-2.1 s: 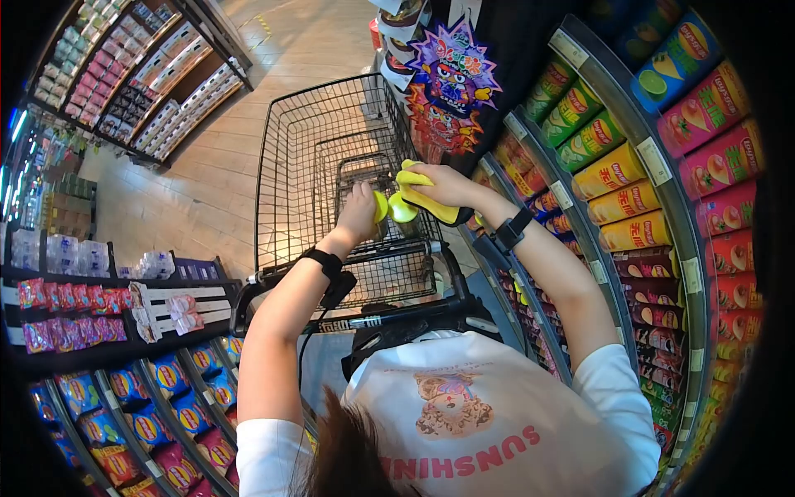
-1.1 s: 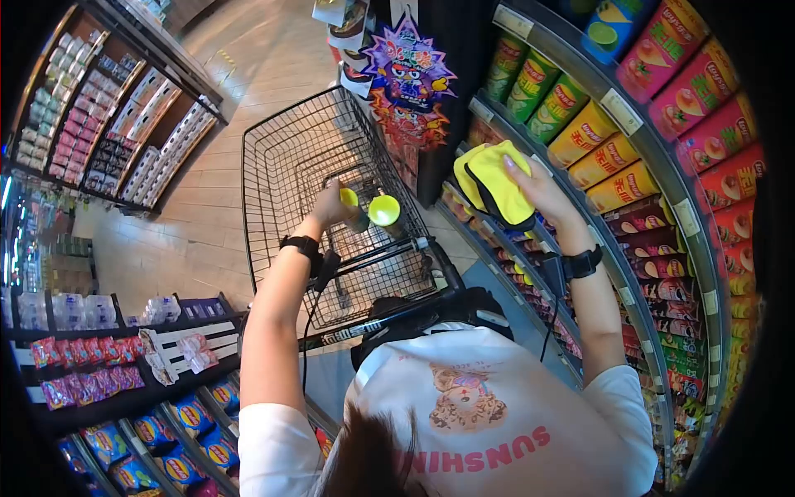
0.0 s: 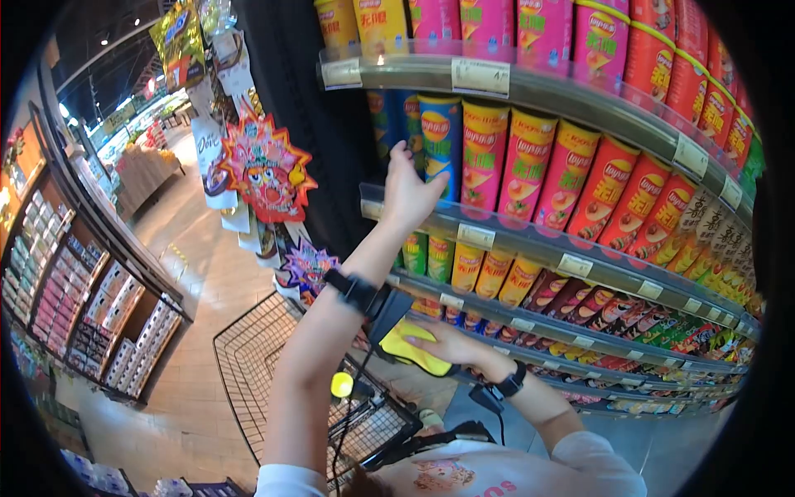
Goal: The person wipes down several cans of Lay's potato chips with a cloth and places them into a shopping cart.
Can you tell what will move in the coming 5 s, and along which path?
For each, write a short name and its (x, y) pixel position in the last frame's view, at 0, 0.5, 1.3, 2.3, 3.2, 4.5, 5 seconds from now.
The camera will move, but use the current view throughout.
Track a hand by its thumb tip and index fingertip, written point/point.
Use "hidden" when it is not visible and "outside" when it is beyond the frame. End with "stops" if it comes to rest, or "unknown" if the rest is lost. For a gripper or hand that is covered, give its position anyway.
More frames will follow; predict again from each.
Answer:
yellow and gray cloth: (414, 347) (434, 343) (311, 312) (299, 361) (311, 375) (322, 380) (336, 401)
blue Lay's chip can: (440, 147) (419, 140) (308, 346) (268, 351) (242, 364) (274, 357) (287, 367)
left hand: (445, 174)/(402, 143) (441, 158)/(408, 141) (337, 381)/(284, 343) (290, 371)/(252, 348) (229, 385)/(231, 361) (294, 363)/(250, 349) (240, 373)/(257, 334)
right hand: (409, 340)/(401, 324) (436, 340)/(429, 323) (315, 385)/(295, 311) (284, 358)/(278, 338) (309, 389)/(293, 345) (314, 394)/(290, 330) (346, 379)/(321, 354)

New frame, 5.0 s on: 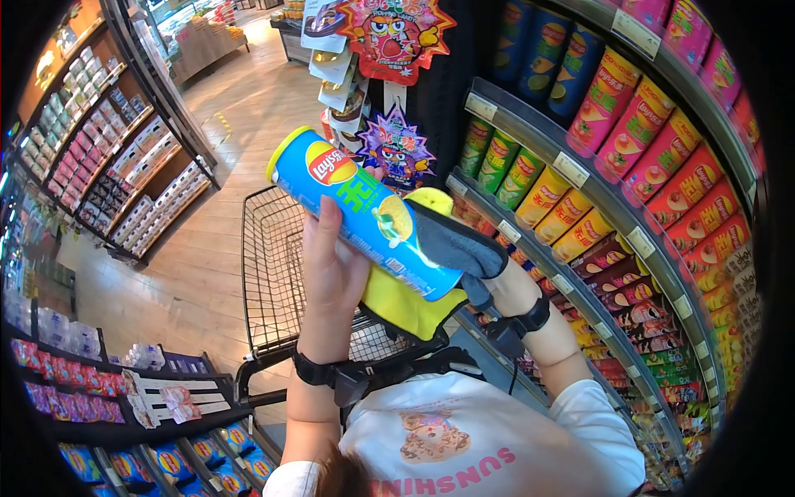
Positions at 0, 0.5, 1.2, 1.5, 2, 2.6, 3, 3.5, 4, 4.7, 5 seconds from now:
yellow and gray cloth: (425, 267) (421, 233) (429, 219) (410, 185) (391, 244) (402, 273) (392, 236) (391, 241) (361, 233) (438, 247) (440, 248)
blue Lay's chip can: (365, 216) (371, 205) (414, 297) (416, 285) (322, 198) (341, 228) (316, 207) (330, 217) (295, 227) (300, 286) (322, 300)
left hand: (316, 198)/(345, 166) (392, 207)/(355, 180) (422, 268)/(441, 247) (400, 246)/(442, 239) (344, 175)/(336, 163) (308, 153)/(347, 149) (307, 155)/(305, 154) (320, 157)/(286, 153) (253, 187)/(264, 193) (303, 281)/(280, 265) (328, 311)/(300, 284)
right hand: (456, 238)/(422, 207) (404, 261)/(427, 191) (452, 234)/(400, 200) (453, 158)/(406, 156) (385, 252)/(398, 187) (409, 228)/(394, 217) (377, 257)/(383, 187) (377, 260)/(373, 200) (369, 263)/(349, 208) (443, 242)/(445, 216) (445, 245)/(448, 217)

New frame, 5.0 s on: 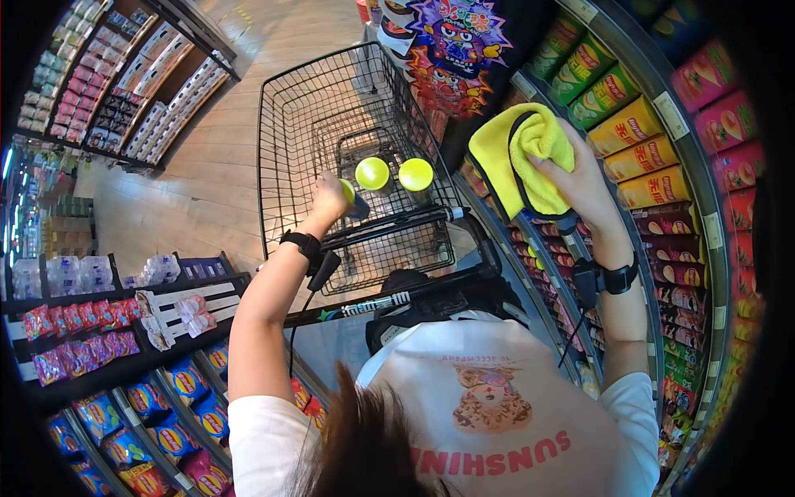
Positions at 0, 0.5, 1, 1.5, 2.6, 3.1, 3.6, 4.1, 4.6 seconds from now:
yellow and gray cloth: (522, 159) (519, 158) (522, 161) (521, 164) (617, 202) (638, 224) (736, 187) (621, 109) (624, 148)
chip can with yellow lid: (373, 178) (373, 178) (381, 188) (391, 200) stops
blue Lay's chip can: (352, 200) (361, 200) (360, 215) stops
pink Lay's chip can: (704, 75) (704, 75) (704, 75) (704, 75) (704, 75) (702, 47) (670, 10) (583, 32) (591, 65)
left hand: (357, 212)/(326, 178) (367, 219)/(341, 170) (382, 207)/(378, 157) (390, 220)/(392, 175) unknown
right hand: (532, 157)/(535, 122) (527, 155)/(527, 119) (524, 165)/(526, 126) (521, 168)/(524, 127) (648, 205)/(619, 181) (664, 232)/(637, 211) (741, 234)/(731, 171) (613, 94)/(608, 24) (602, 165)/(633, 71)

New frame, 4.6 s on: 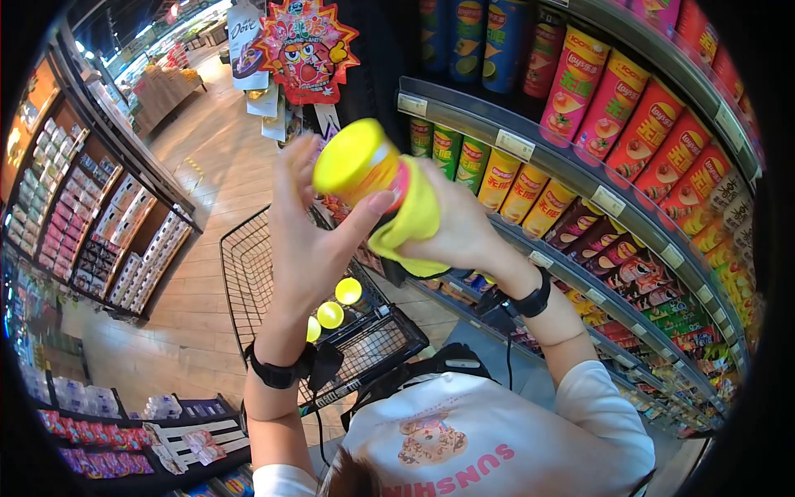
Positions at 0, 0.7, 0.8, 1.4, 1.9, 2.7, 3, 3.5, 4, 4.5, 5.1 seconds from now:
yellow and gray cloth: (410, 221) (457, 213) (449, 230) (373, 210) (408, 248) (454, 225) (468, 247) (501, 256) (484, 238) (542, 241) (555, 220)
pink Lay's chip can: (376, 180) (371, 178) (368, 190) (337, 193) (315, 213) (273, 249) (314, 276) (339, 279) (345, 274) stops
pink Lay's chip can: (573, 87) (573, 87) (573, 87) (573, 87) (573, 87) (573, 87) (573, 87) (573, 87) (573, 87) (572, 85) (600, 108)
left hand: (375, 189)/(336, 144) (314, 166)/(284, 139) (347, 193)/(293, 144) (367, 172)/(342, 160) (270, 168)/(274, 166) (282, 225)/(255, 210) (319, 264)/(303, 244) (344, 290)/(340, 264) (416, 158)/(410, 135) (597, 102)/(569, 94) (581, 129)/(601, 67)
right hand: (395, 241)/(401, 165) (478, 163)/(433, 166) (474, 180)/(434, 164) (378, 246)/(371, 179) (396, 257)/(381, 187) (449, 194)/(450, 186) (466, 225)/(469, 213) (503, 234)/(506, 225) (487, 223)/(493, 202) (552, 252)/(552, 223) (578, 238)/(577, 212)

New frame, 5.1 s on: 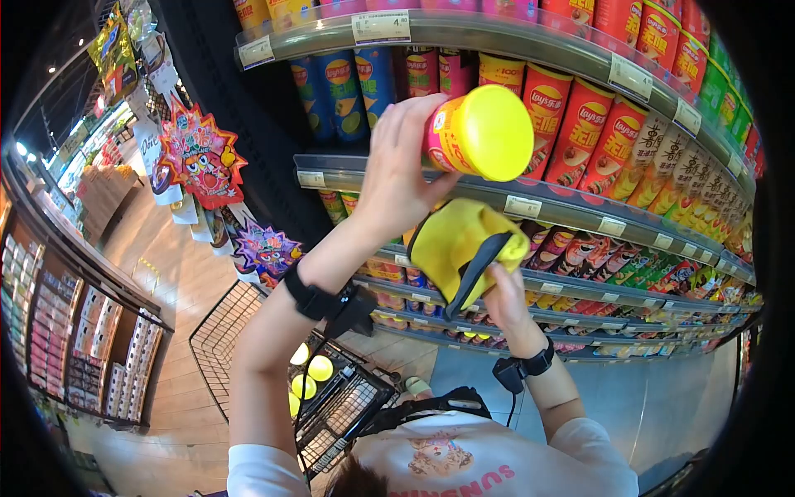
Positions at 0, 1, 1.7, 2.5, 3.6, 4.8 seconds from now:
yellow and gray cloth: (463, 251) (314, 328) (246, 273) (238, 353) (269, 353) (259, 370)
pink Lay's chip can: (466, 134) (305, 352) (260, 347) (201, 349) (192, 357) (203, 346)
left hand: (450, 166)/(444, 100) (334, 372)/(299, 318) (253, 334)/(252, 319) (195, 355)/(189, 337) (184, 363)/(192, 336) (189, 361)/(200, 348)
right hand: (491, 261)/(485, 234) (314, 329)/(296, 307) (234, 294)/(224, 265) (211, 345)/(204, 340) (253, 332)/(236, 313) (269, 376)/(224, 338)

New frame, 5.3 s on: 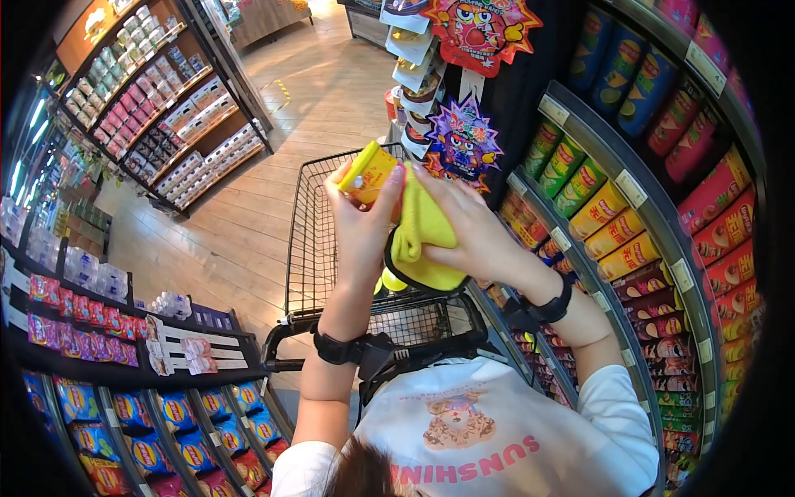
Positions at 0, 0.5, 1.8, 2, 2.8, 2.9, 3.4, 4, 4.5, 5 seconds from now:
yellow and gray cloth: (422, 234) (418, 199) (446, 240) (460, 224) (472, 222) (478, 224) (492, 228) (496, 230) (584, 231) (712, 288)
pink Lay's chip can: (383, 189) (355, 187) (375, 187) (355, 172) (377, 235) (383, 237) (385, 246) (391, 248) hidden hidden
left hand: (397, 172)/(362, 162) (336, 165)/(339, 175) (386, 195)/(301, 168) (379, 171)/(291, 136) (380, 232)/(371, 202) (383, 234)/(371, 208) (389, 245)/(379, 225) (401, 260)/(383, 229) (556, 180)/(549, 134) (696, 232)/(699, 190)
right hand: (424, 255)/(419, 171) (435, 225)/(393, 205) (456, 206)/(436, 203) (459, 192)/(442, 191) (482, 206)/(471, 205) (487, 209)/(475, 209) (501, 213)/(490, 212) (503, 213)/(492, 215) (607, 226)/(593, 215) (721, 280)/(720, 284)

